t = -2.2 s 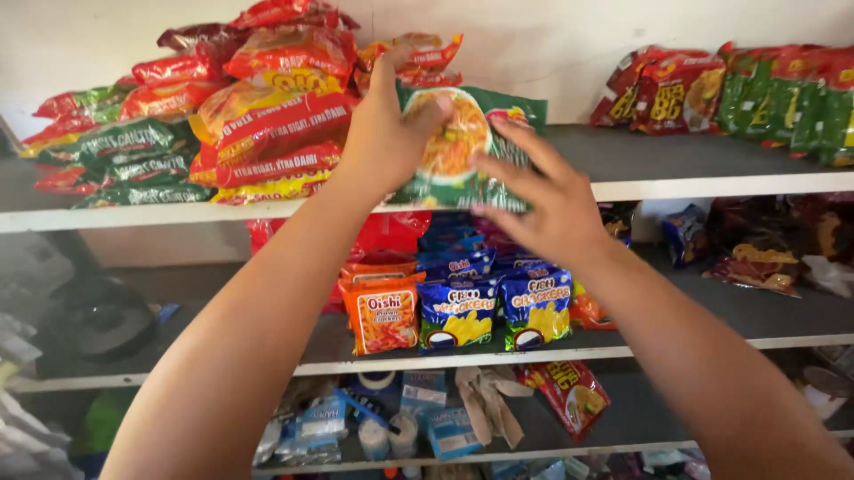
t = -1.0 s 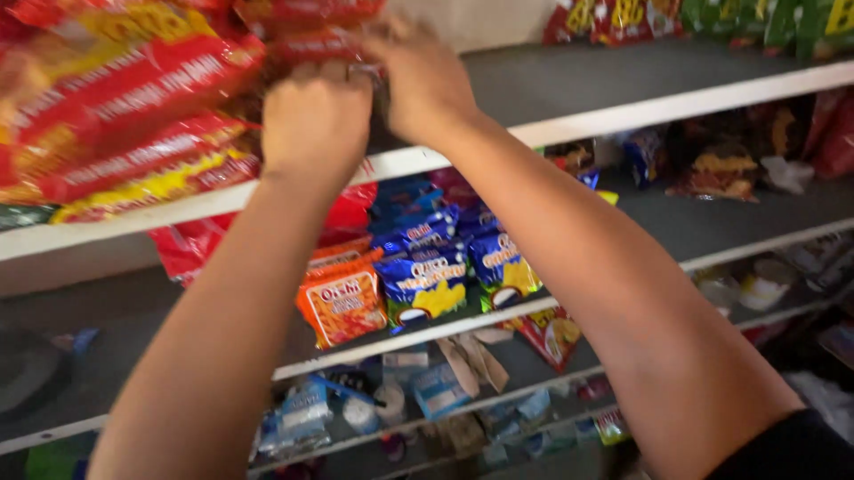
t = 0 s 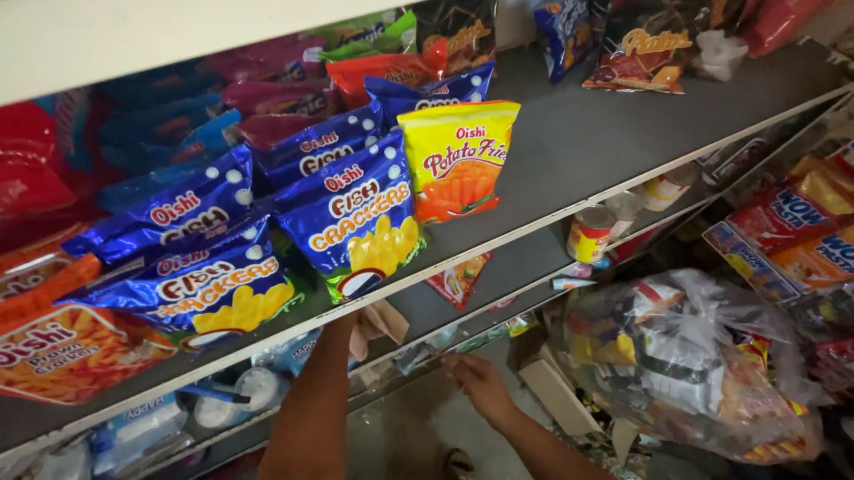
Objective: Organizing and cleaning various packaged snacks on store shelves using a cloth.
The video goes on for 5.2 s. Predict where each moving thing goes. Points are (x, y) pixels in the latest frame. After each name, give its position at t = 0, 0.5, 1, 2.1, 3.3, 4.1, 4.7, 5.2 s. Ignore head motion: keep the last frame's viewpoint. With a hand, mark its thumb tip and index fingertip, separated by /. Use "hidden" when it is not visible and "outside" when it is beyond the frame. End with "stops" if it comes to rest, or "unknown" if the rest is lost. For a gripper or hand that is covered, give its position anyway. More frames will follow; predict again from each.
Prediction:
beige cleaning cloth: (379, 324) (392, 327) (363, 418) (426, 378) (371, 411) (322, 417) (302, 454) (343, 471)
left hand: (385, 292)/(380, 279) (380, 347)/(386, 338) (234, 445)/(234, 420) (317, 438)/(328, 427) (267, 448)/(273, 419) (164, 479)/(130, 450) outside outside/(186, 453)
right hand: (455, 360)/(445, 361) (401, 317)/(391, 326) (440, 314)/(421, 340) (417, 351)/(412, 354) (443, 332)/(437, 331) (471, 320)/(470, 308) (476, 348)/(475, 338) (437, 387)/(447, 325)

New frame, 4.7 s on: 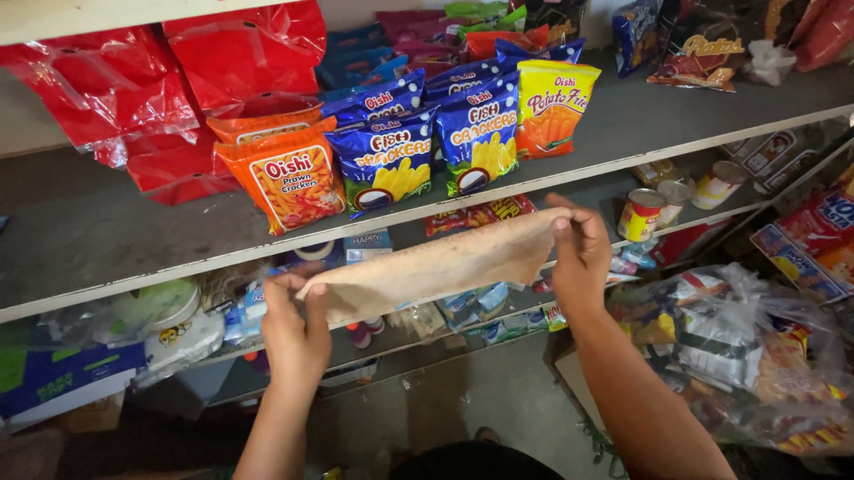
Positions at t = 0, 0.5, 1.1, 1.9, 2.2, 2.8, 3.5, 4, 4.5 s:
beige cleaning cloth: (434, 268) (433, 335) (423, 298) (401, 310) (394, 310) (403, 291) (441, 298) (462, 288) (513, 312)
left hand: (323, 287)/(303, 284) (363, 330)/(330, 291) (364, 308)/(362, 267) (361, 306)/(374, 258) (318, 301)/(323, 268) (329, 322)/(321, 274) (362, 295)/(354, 290) (484, 301)/(481, 287) (507, 318)/(503, 295)
right hand: (560, 221)/(559, 218) (510, 291)/(522, 248) (551, 279)/(506, 273) (470, 314)/(423, 307) (475, 302)/(468, 290) (500, 294)/(487, 254) (520, 286)/(518, 268) (493, 296)/(492, 286) (533, 299)/(538, 274)

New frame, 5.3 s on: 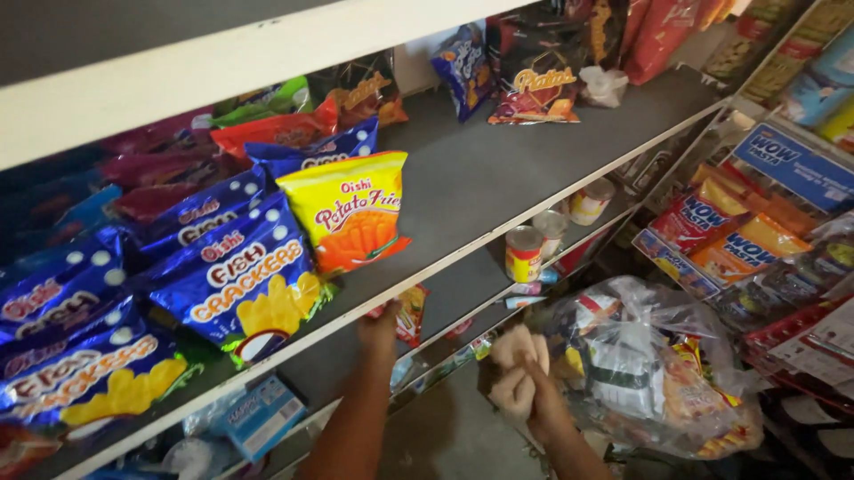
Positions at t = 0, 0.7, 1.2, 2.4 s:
beige cleaning cloth: (516, 371) (307, 385) (346, 398) (377, 370)
red Xtra Big noodle packet: (408, 315) (298, 435) outside outside
left hand: (396, 304)/(380, 294) (304, 427)/(286, 398) outside outside
right hand: (528, 355)/(513, 350) (321, 412)/(312, 377) (360, 391)/(343, 374) (356, 397)/(361, 339)

